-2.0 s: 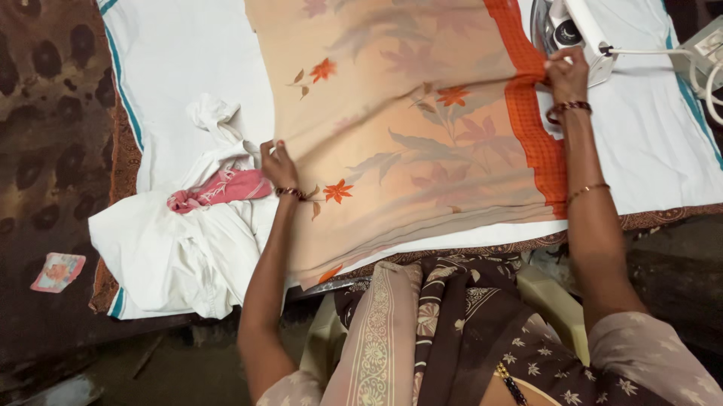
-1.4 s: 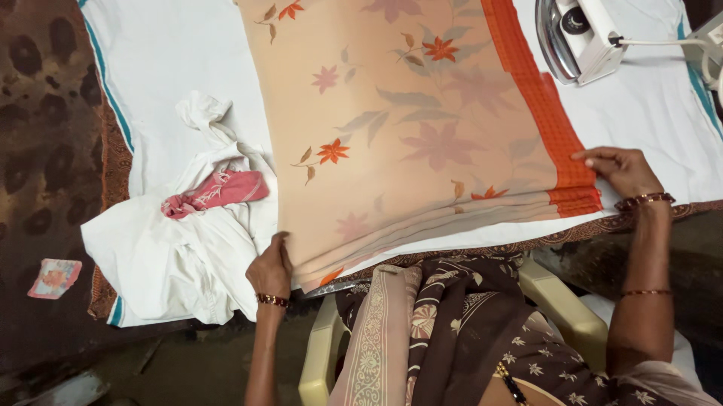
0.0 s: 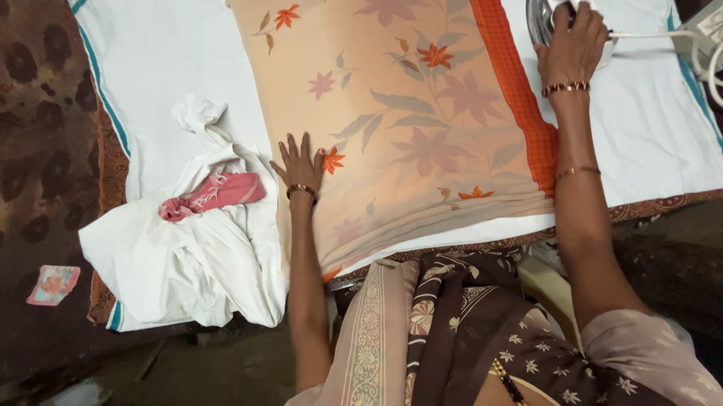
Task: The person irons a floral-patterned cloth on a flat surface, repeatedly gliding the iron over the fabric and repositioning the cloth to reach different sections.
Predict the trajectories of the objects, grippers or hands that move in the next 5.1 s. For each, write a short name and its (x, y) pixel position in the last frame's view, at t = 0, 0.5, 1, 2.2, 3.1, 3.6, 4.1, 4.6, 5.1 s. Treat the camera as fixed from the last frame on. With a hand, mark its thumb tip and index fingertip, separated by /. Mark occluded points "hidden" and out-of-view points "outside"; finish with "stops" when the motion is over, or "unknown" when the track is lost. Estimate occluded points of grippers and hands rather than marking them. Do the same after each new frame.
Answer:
white and chrome electric iron: (568, 25) (559, 22) (431, 107) (350, 103) (308, 153) (289, 126) (283, 79) (293, 73) (403, 47)
left hand: (322, 150)/(304, 134) (320, 148)/(304, 128) (313, 144)/(299, 125) (255, 141)/(247, 128) (235, 152)/(234, 133) (233, 151)/(233, 133) (256, 143)/(248, 131) (288, 140)/(267, 130) (289, 142)/(272, 133)
right hand: (540, 48)/(561, 16) (562, 2)/outside (423, 99)/(431, 78) (325, 94)/(350, 80) (293, 154)/(311, 135) (274, 133)/(293, 111) (261, 79)/(283, 67) (270, 68)/(291, 57) (381, 31)/(406, 22)

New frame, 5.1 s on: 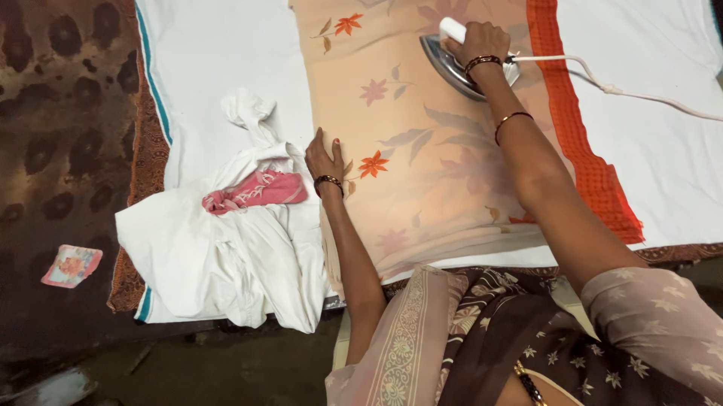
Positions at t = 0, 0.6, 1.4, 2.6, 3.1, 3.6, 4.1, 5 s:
white and chrome electric iron: (465, 61) (494, 132) (524, 120) (482, 48) (474, 25) (471, 31) (566, 47) (564, 95)
right hand: (442, 44)/(467, 37) (475, 126)/(501, 115) (503, 119)/(525, 97) (462, 40)/(488, 26) (456, 9)/outside (452, 16)/(476, 6) (550, 22)/(582, 27) (546, 84)/(579, 68)

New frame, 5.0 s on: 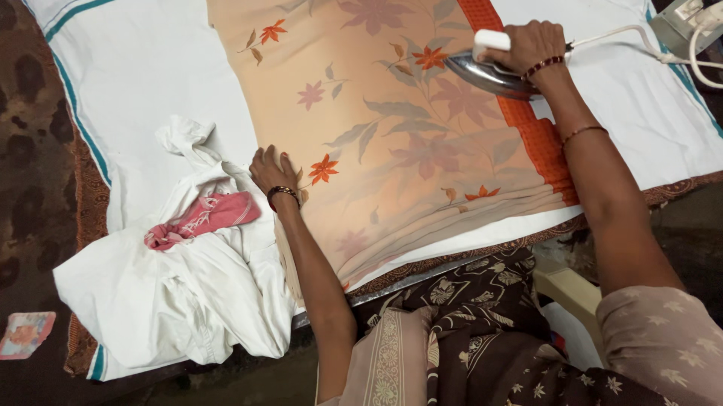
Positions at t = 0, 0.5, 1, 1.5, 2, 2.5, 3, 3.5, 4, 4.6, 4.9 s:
white and chrome electric iron: (499, 69) (465, 107) (417, 98) (379, 87) (360, 144) (362, 88) (433, 53) (396, 131) (352, 123) (321, 165) (314, 163)
left hand: (284, 155)/(272, 147) (277, 156)/(257, 146) (262, 160)/(248, 147) (258, 161)/(243, 148) (259, 160)/(242, 147) (257, 162)/(246, 149) (257, 163)/(250, 151) (256, 161)/(250, 150) (252, 162)/(242, 149) (237, 158)/(233, 150) (227, 161)/(226, 151)
right hand: (479, 61)/(509, 40) (452, 110)/(466, 85) (396, 97)/(420, 78) (350, 80)/(375, 65) (337, 150)/(358, 128) (335, 81)/(357, 67) (410, 26)/(437, 21) (376, 134)/(397, 113) (324, 127)/(350, 110) (300, 173)/(318, 149) (292, 173)/(310, 146)

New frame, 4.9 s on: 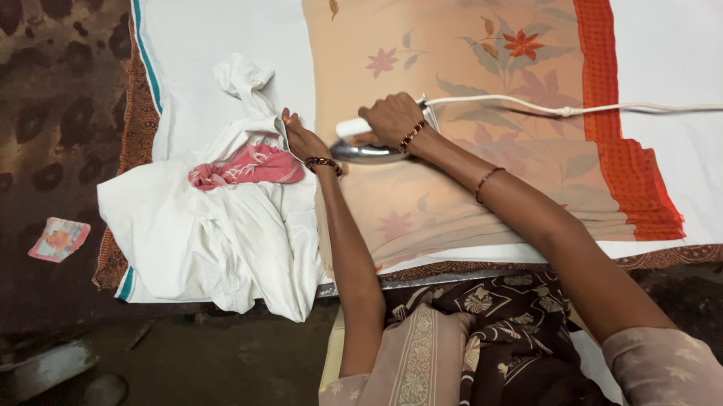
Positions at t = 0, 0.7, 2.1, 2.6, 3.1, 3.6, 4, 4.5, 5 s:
white and chrome electric iron: (376, 140) (360, 44) (494, 54) (516, 80) (541, 57) (563, 73) (564, 24) (567, 10) (564, 12)
left hand: (286, 120)/(285, 109) (358, 119)/(335, 100) stops
right hand: (352, 146)/(375, 121) (332, 38)/(356, 26) (474, 39)/(497, 30) (494, 69)/(520, 55) (522, 45)/(549, 33) (540, 63)/(575, 49) (543, 7)/outside outside outside

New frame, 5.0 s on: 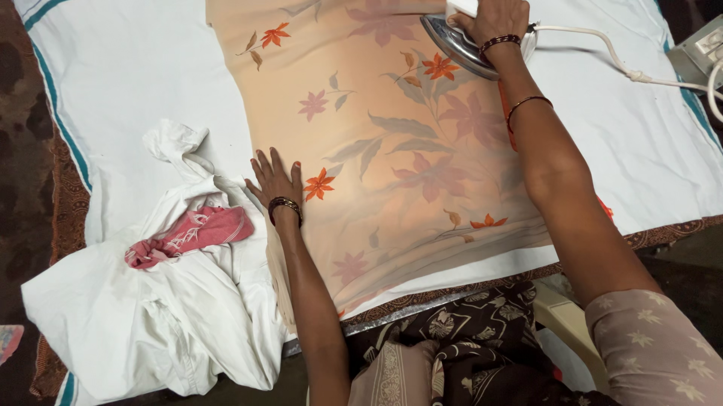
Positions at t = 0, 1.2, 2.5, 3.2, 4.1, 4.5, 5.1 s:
white and chrome electric iron: (471, 39) (470, 44) (469, 91) (474, 88) (467, 31) (469, 41) (465, 139)
right hand: (452, 20)/(482, 18) (451, 26)/(482, 18) (450, 84)/(476, 64) (457, 83)/(487, 63) (448, 17)/outside (445, 23)/(468, 2) (451, 144)/(473, 121)

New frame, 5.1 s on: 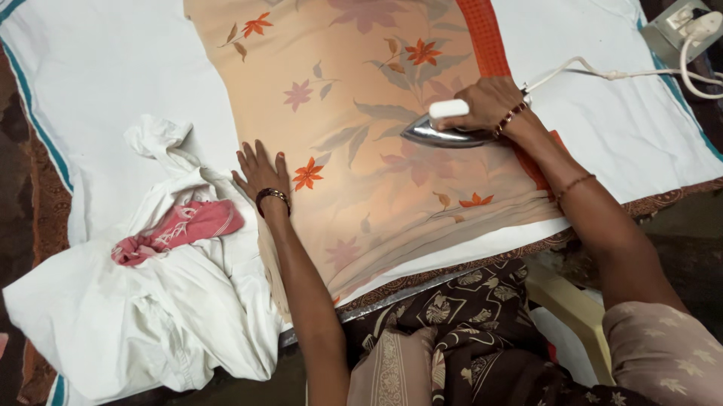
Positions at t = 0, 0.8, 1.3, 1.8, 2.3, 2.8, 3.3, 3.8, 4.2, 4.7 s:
white and chrome electric iron: (455, 126) (475, 58) (416, 85) (356, 136) (336, 149) (310, 115) (295, 154) (266, 96) (261, 81) (274, 112)
left hand: (280, 156)/(256, 141) (279, 154)/(255, 142) (272, 153)/(248, 140) (257, 148)/(238, 141) (238, 149)/(227, 143) (233, 149)/(225, 143) (220, 150)/(208, 144) (237, 144)/(216, 137) (247, 147)/(224, 142) (252, 156)/(232, 145)
right hand: (442, 132)/(462, 108) (451, 50)/(487, 34) (389, 76)/(418, 58) (333, 140)/(359, 119) (314, 157)/(337, 133) (278, 116)/(305, 100) (269, 166)/(293, 140) (235, 96)/(262, 79) (227, 74)/(253, 62) (252, 114)/(271, 92)

